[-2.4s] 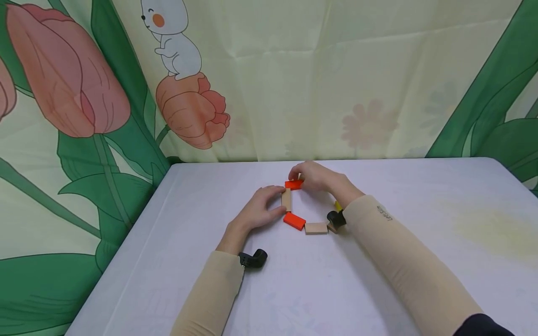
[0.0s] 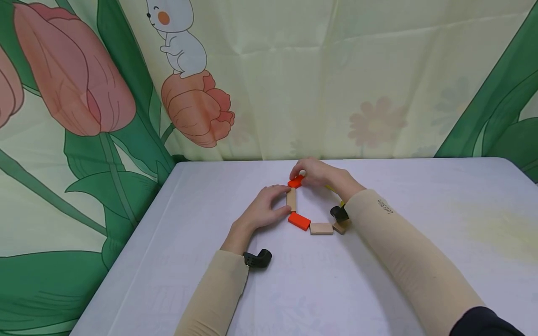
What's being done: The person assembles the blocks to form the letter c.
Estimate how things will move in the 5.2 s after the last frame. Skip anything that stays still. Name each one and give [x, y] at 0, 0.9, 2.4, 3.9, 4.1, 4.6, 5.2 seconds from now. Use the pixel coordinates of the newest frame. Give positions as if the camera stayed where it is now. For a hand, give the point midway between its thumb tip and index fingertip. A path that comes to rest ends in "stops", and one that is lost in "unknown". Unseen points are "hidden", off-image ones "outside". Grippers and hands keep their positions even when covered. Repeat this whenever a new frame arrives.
right hand: [300, 181] [302, 175] [315, 179] [317, 178] [317, 178] [317, 177] [322, 173]

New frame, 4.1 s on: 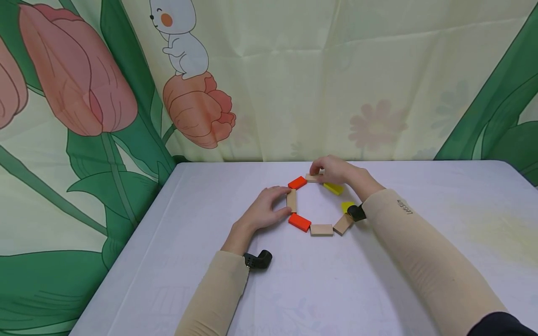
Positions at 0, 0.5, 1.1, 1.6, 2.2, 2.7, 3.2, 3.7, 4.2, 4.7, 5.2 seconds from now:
right hand: [317, 179] [317, 179] [323, 175] [330, 179] [335, 185] [335, 186] [339, 183] stops

